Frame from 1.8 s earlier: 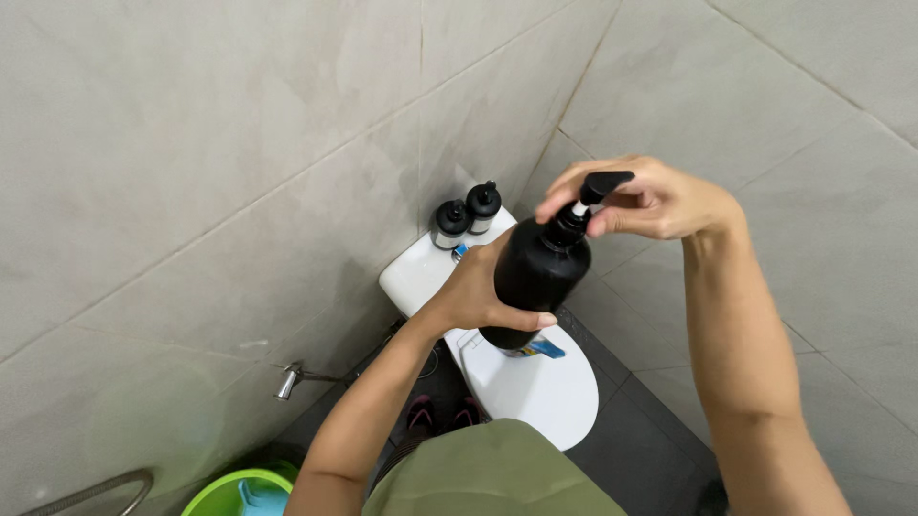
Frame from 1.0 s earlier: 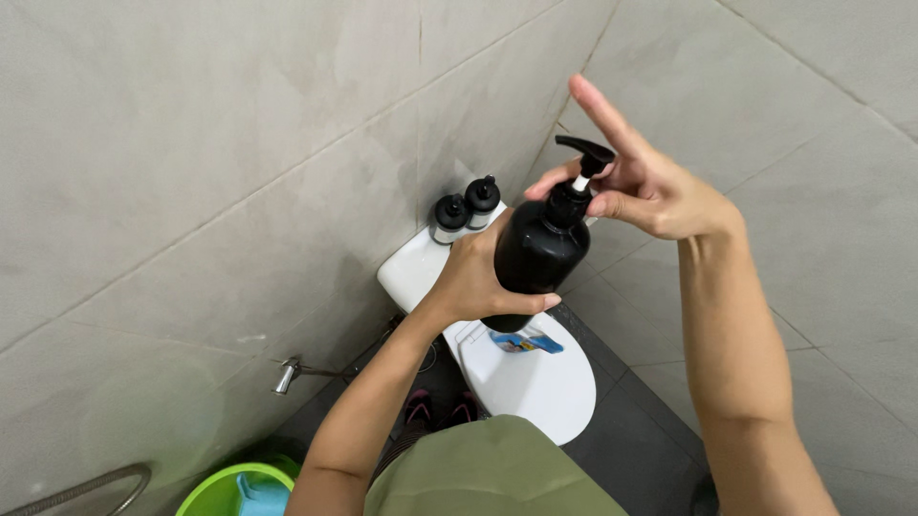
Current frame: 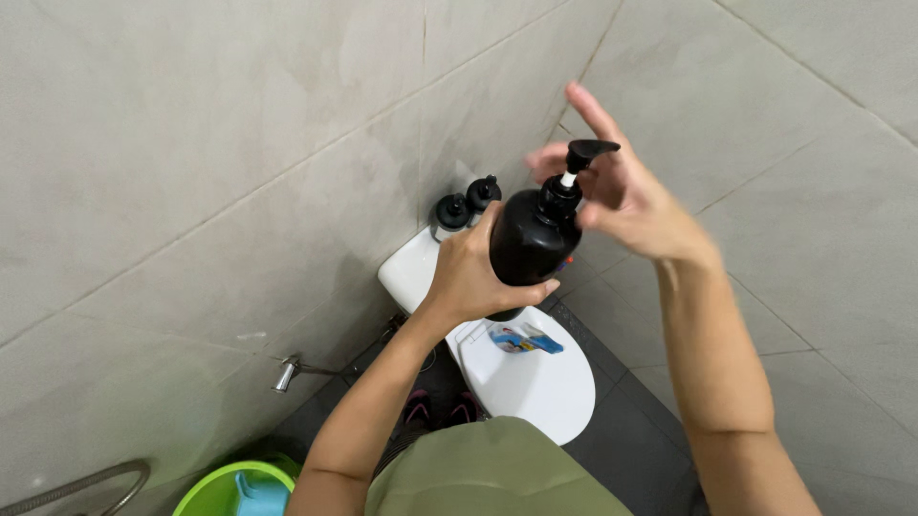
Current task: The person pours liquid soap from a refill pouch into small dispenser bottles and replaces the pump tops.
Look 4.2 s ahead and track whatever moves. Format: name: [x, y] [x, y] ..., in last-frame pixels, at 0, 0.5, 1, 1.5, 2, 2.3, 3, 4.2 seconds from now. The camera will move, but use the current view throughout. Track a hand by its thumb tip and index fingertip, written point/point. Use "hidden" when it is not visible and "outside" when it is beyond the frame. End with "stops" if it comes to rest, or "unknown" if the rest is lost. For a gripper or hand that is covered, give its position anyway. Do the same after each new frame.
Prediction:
black pump bottle: [532, 241] [530, 241] [519, 230] [502, 232] [497, 252] [482, 249] [454, 264] [507, 227]
left hand: [551, 289]/[520, 216] [551, 286]/[518, 212] [546, 276]/[507, 206] [521, 251]/[479, 205] [516, 278]/[484, 221] [506, 279]/[480, 222] [467, 277]/[442, 248] [646, 403]/[644, 379]
right hand: [554, 245]/[575, 103] [575, 232]/[573, 102] [533, 221]/[562, 102] [520, 206]/[555, 149] [506, 232]/[500, 194] [484, 240]/[480, 222] [452, 266]/[452, 254] [672, 425]/[699, 407]

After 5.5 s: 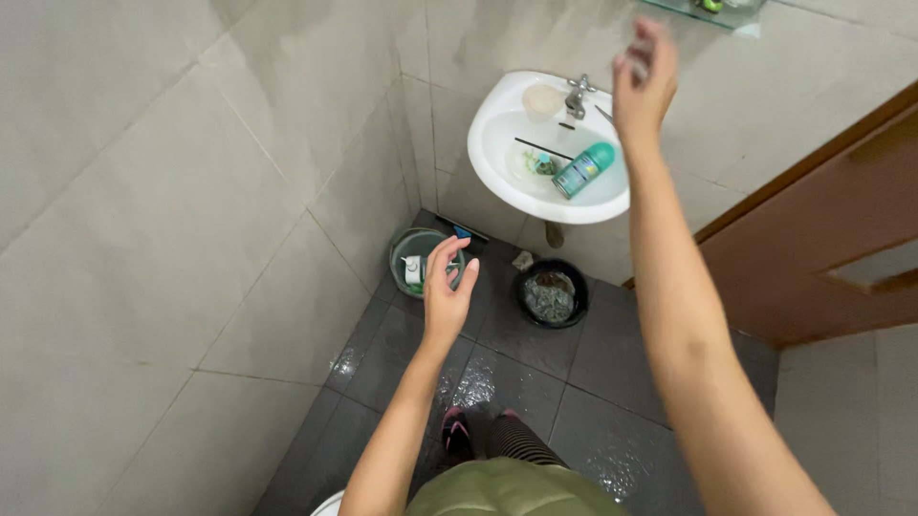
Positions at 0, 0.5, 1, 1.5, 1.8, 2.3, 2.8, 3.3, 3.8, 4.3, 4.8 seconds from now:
small clear bottle: hidden hidden [537, 118] [292, 510] outside outside outside outside outside outside outside
small white pump top: hidden hidden hidden hidden outside outside outside outside [340, 504] hidden hidden
left hand: [475, 262]/[466, 241] [485, 235]/[476, 215] [455, 249]/[451, 227] [364, 443]/[326, 441] outside outside outside outside outside outside outside
right hand: [621, 63]/[644, 25] [655, 2]/outside [576, 66]/[586, 62] [314, 423]/[358, 416] outside outside outside outside [343, 509]/[333, 506] outside [300, 508]/[293, 506]

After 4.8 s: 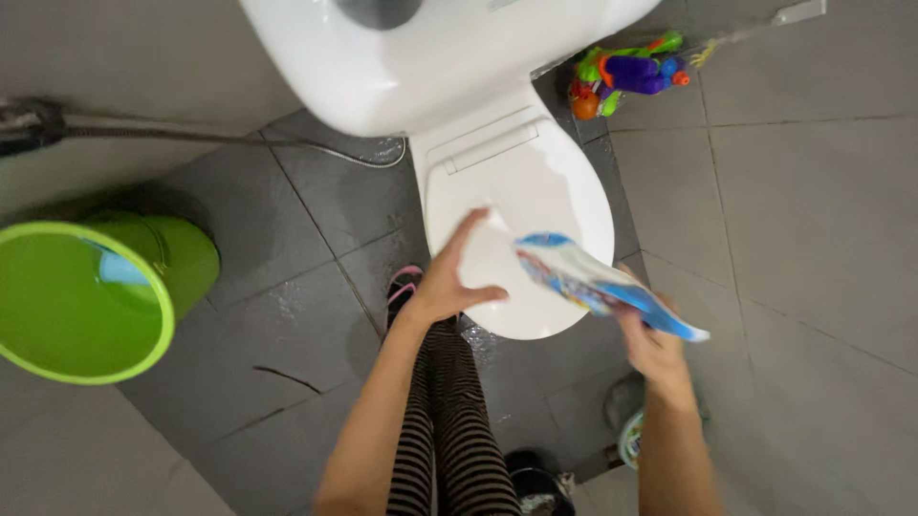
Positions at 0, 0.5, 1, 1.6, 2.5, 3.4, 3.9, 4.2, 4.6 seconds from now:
blue Nuvo soap refill pouch: [600, 285] [532, 277] [484, 256] [462, 250] [451, 253] [449, 256] [440, 255] [437, 253] [427, 248]
left hand: [505, 295]/[483, 214] [543, 346]/[550, 317] [548, 340]/[557, 307] [548, 336]/[560, 307] [549, 337]/[563, 305] [553, 337]/[567, 301] [551, 334]/[567, 295] stops
right hand: [612, 300]/[603, 273] [626, 228]/[603, 226] [607, 203]/[592, 215] [569, 223]/[577, 212] [562, 227]/[569, 211] [565, 227]/[570, 214] [563, 218]/[573, 208] [565, 206]/[572, 201] [556, 205]/[564, 196]

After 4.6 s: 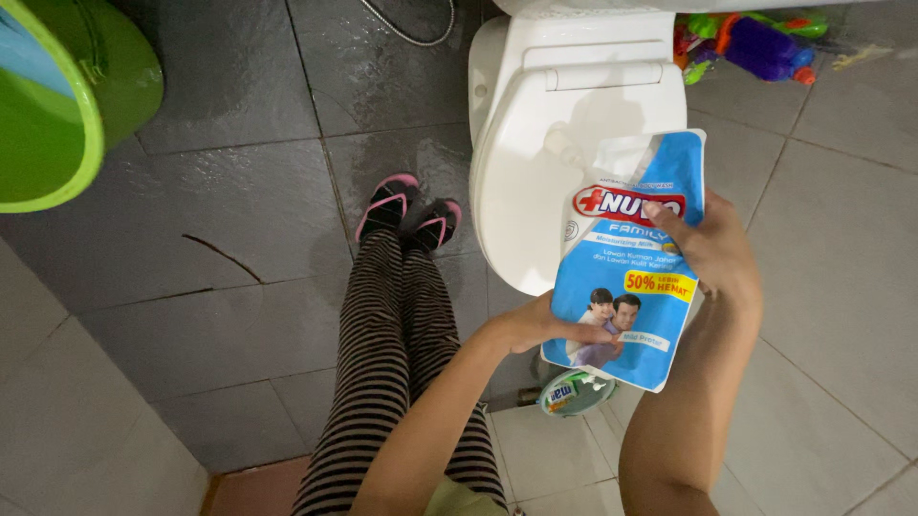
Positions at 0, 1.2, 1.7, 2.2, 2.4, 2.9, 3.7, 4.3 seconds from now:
right hand: [651, 207]/[656, 196] [638, 217]/[653, 197] [640, 223]/[661, 207] [638, 218]/[654, 202] stops

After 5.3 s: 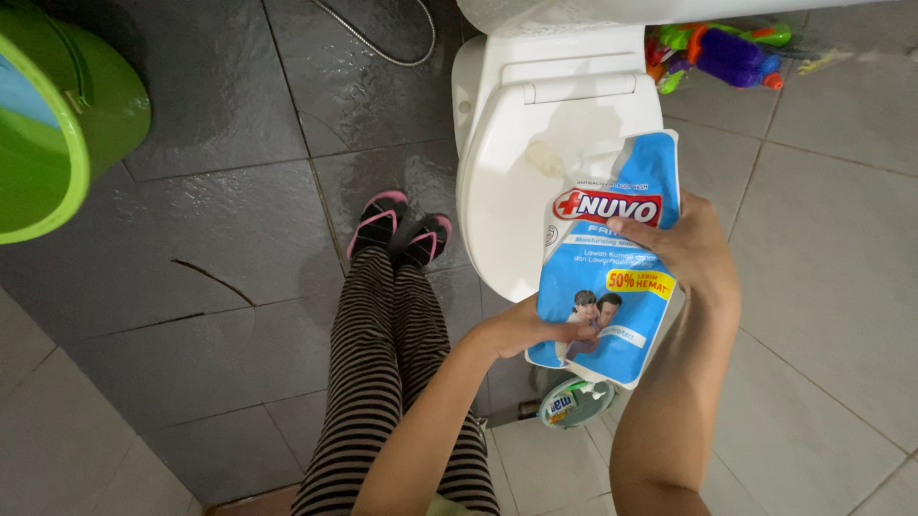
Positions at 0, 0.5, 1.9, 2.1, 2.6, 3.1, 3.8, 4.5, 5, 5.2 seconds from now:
blue Nuvo soap refill pouch: [605, 261] [606, 260] [612, 246] [635, 248] [794, 230] [745, 189] [790, 316] stops
small clear bottle: [545, 156] [545, 156] [545, 156] [545, 156] [537, 147] [489, 132] [579, 202] [768, 386] outside outside
left hand: [587, 337]/[594, 300] [586, 337]/[594, 303] [512, 293]/[525, 243] [521, 202]/[513, 142] [556, 161]/[557, 123] [514, 140]/[516, 96] [582, 217]/[636, 158] [785, 505]/outside outside unknown
right hand: [611, 229]/[629, 206] [611, 226]/[630, 205] [638, 249]/[625, 243] [638, 273]/[637, 260] [714, 272]/[701, 259] [665, 237]/[675, 222] [795, 364]/[808, 283] unknown

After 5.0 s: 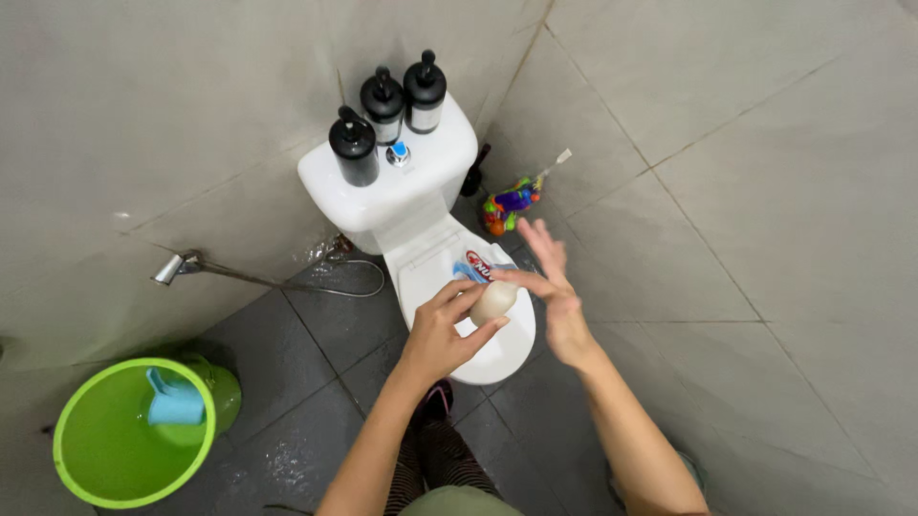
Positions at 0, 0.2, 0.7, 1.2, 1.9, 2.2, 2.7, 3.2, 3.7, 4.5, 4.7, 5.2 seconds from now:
small clear bottle: [493, 302] [492, 299] [501, 296] [524, 260] [528, 249] [525, 251] [521, 250] [516, 260] [529, 269] [509, 251] [499, 239] [511, 316]
left hand: [505, 322]/[491, 286] [504, 320]/[491, 285] [516, 321]/[499, 279] [536, 293]/[520, 247] [539, 278]/[518, 235] [537, 279]/[515, 237] [536, 277]/[514, 235] [536, 277]/[514, 236] [539, 293]/[518, 243] [532, 270]/[513, 223] [519, 259]/[505, 213] [517, 326]/[514, 294]
right hand: [574, 298]/[496, 276] [524, 325]/[504, 256] [522, 342]/[516, 247] [655, 288]/[535, 216] [670, 244]/[552, 161] [648, 243]/[536, 179] [603, 283]/[540, 193] [696, 299]/[589, 215] [674, 227]/[531, 263] [565, 314]/[551, 230] [596, 259]/[647, 219] [508, 363]/[516, 346]

